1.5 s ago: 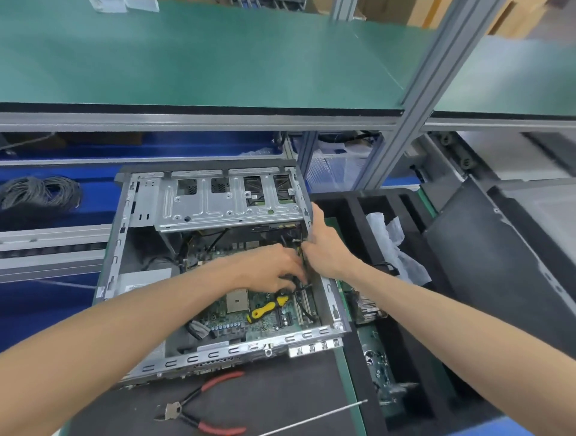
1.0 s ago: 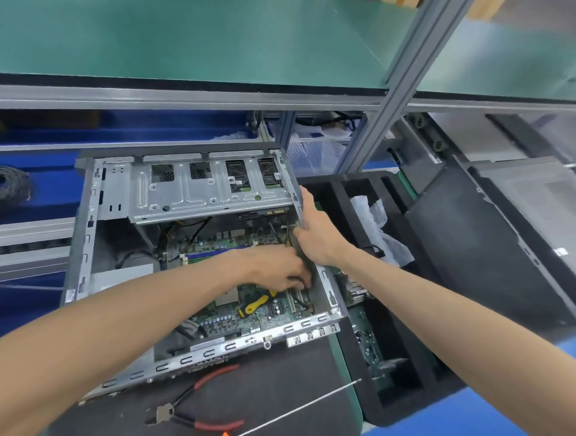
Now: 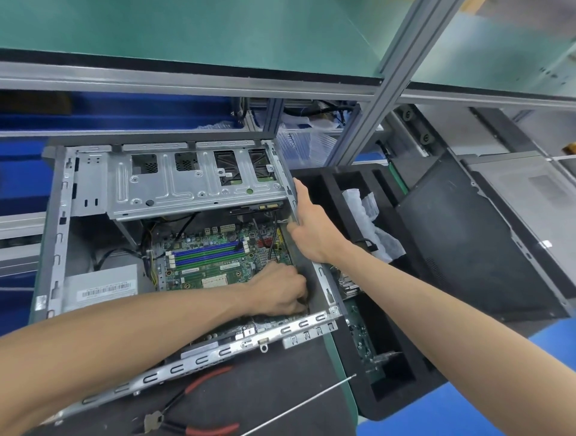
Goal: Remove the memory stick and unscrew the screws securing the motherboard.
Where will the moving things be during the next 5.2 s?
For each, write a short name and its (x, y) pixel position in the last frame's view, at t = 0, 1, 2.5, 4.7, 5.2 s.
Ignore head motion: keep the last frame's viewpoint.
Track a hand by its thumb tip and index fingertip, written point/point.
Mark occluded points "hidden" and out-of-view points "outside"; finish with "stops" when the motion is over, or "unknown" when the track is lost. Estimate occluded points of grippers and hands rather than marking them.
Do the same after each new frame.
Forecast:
left hand: (305, 302)/(291, 300) (300, 296)/(289, 295) (240, 253)/(245, 247) unknown

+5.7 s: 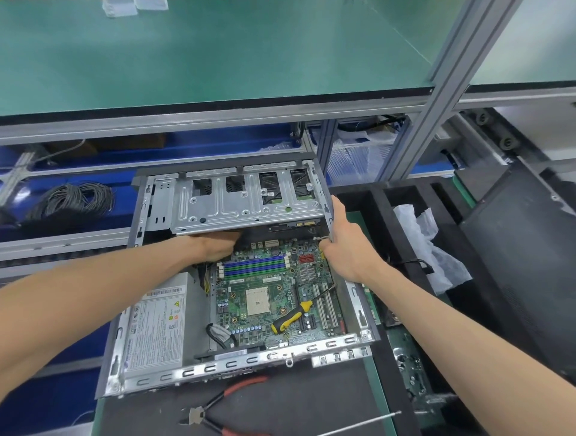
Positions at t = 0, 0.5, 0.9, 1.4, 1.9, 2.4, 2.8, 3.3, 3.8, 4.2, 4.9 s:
left hand: (243, 243)/(232, 253) (273, 266)/(282, 255) (231, 265)/(236, 271) (202, 262)/(201, 270) (224, 265)/(219, 271) (220, 328)/(219, 314) (222, 315)/(230, 326) (283, 337)/(303, 323) (317, 308)/(327, 308) (322, 317)/(317, 316) (285, 292)/(282, 293)
right hand: (323, 237)/(337, 192) (323, 237)/(340, 192) (321, 240)/(337, 192) (322, 241)/(338, 192) (323, 240)/(338, 191) (321, 241)/(337, 191) (322, 241)/(337, 192) (321, 241)/(335, 192) (321, 243)/(334, 191) (321, 242)/(336, 192) (301, 269)/(288, 255)

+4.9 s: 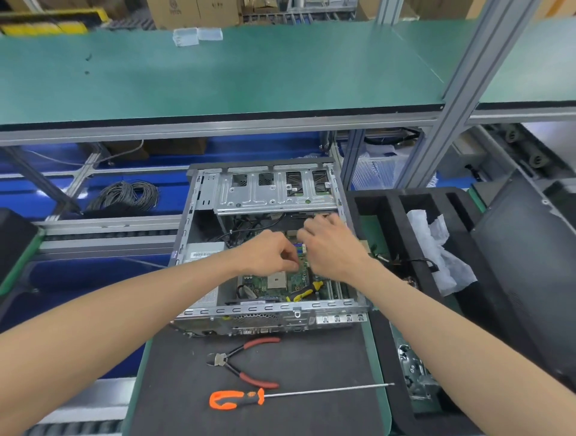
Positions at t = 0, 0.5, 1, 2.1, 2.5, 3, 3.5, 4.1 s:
yellow and black screwdriver: (311, 290) (297, 295) (266, 268) (308, 360) stops
long orange-handled screwdriver: (295, 394) (295, 394) (295, 394) (294, 399) (293, 399) (296, 328) (257, 239) (232, 162)
left hand: (299, 264)/(297, 266) (264, 267)/(264, 271) (242, 264)/(257, 265) (248, 304)/(255, 302) (247, 303)/(254, 300) (234, 266)/(246, 280) (193, 206)/(197, 210) (228, 146)/(232, 132)
right hand: (313, 248)/(304, 236) (309, 283)/(303, 284) (270, 269)/(274, 265) (237, 413)/(234, 382) (239, 405)/(227, 381) (199, 323)/(211, 305) (228, 230)/(239, 231) (241, 211)/(243, 225)

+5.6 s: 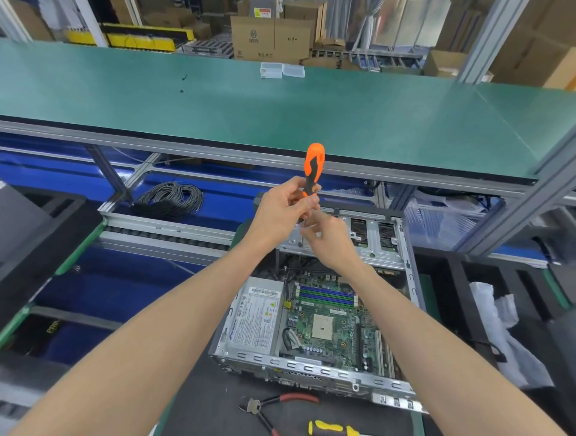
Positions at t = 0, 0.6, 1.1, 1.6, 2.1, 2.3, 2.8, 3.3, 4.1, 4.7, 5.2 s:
long orange-handled screwdriver: (307, 207) (305, 214) (309, 208) (307, 209) (309, 207) (311, 205) (312, 201) (320, 183) (322, 183) (312, 194) (311, 219)
left hand: (314, 196)/(317, 189) (297, 209)/(292, 217) (296, 290)/(292, 280) (284, 287)/(286, 285) (280, 283)/(281, 284) (280, 281)/(283, 284) (281, 291)/(284, 281) (280, 286)/(283, 276) (290, 265)/(292, 290) (288, 279)/(288, 277) (283, 275)/(285, 275)
right hand: (307, 228)/(305, 225) (296, 182)/(307, 179) (298, 172)/(309, 168) (296, 175)/(307, 171) (299, 172)/(310, 166) (302, 170)/(313, 165) (302, 166)/(314, 161) (312, 143)/(326, 137) (319, 141)/(330, 136) (304, 161)/(315, 156) (298, 191)/(310, 186)

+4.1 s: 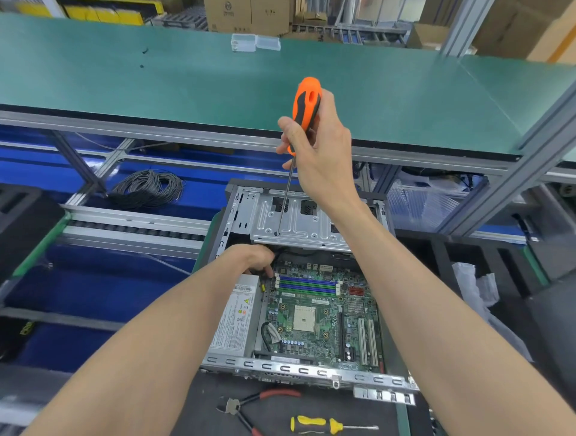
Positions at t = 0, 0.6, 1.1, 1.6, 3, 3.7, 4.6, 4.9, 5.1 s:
long orange-handled screwdriver: (292, 165) (283, 178) (283, 206) stops
left hand: (268, 255)/(271, 282) (267, 270)/(268, 268) (262, 266)/(264, 266) (255, 265)/(266, 259) (257, 269)/(269, 259) (257, 269)/(267, 260) (266, 262)/(262, 273) (265, 250)/(268, 264) (261, 240)/(263, 250)
right hand: (287, 117)/(299, 110) (272, 140)/(284, 135) (268, 176)/(281, 169) (264, 172)/(278, 164) (255, 179)/(282, 167) (275, 172)/(274, 168) (265, 162)/(279, 168) (286, 181)/(267, 176) (261, 167)/(278, 166)

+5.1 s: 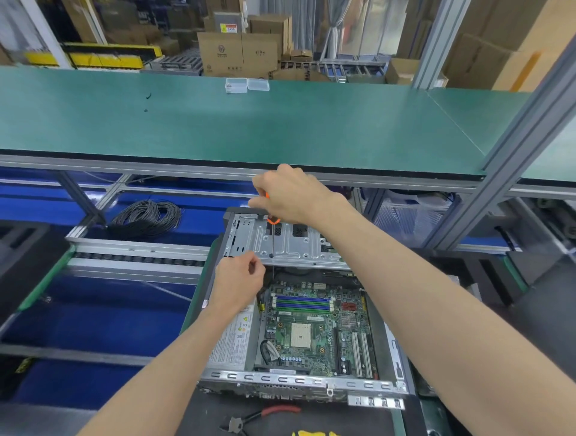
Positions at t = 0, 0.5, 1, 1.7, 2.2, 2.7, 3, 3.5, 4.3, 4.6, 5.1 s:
left hand: (257, 261)/(259, 271) (261, 261)/(262, 252) (269, 244)/(279, 245) (273, 250)/(278, 249) (275, 251)/(277, 248) stops
right hand: (254, 197)/(269, 196) (251, 194)/(271, 197) (252, 194)/(264, 197) (274, 207)/(262, 209) (270, 210)/(261, 210) (270, 209)/(262, 204) (264, 199)/(261, 198) (267, 203)/(261, 201) (251, 198)/(263, 196) (266, 209)/(262, 205) (258, 206)/(266, 198)

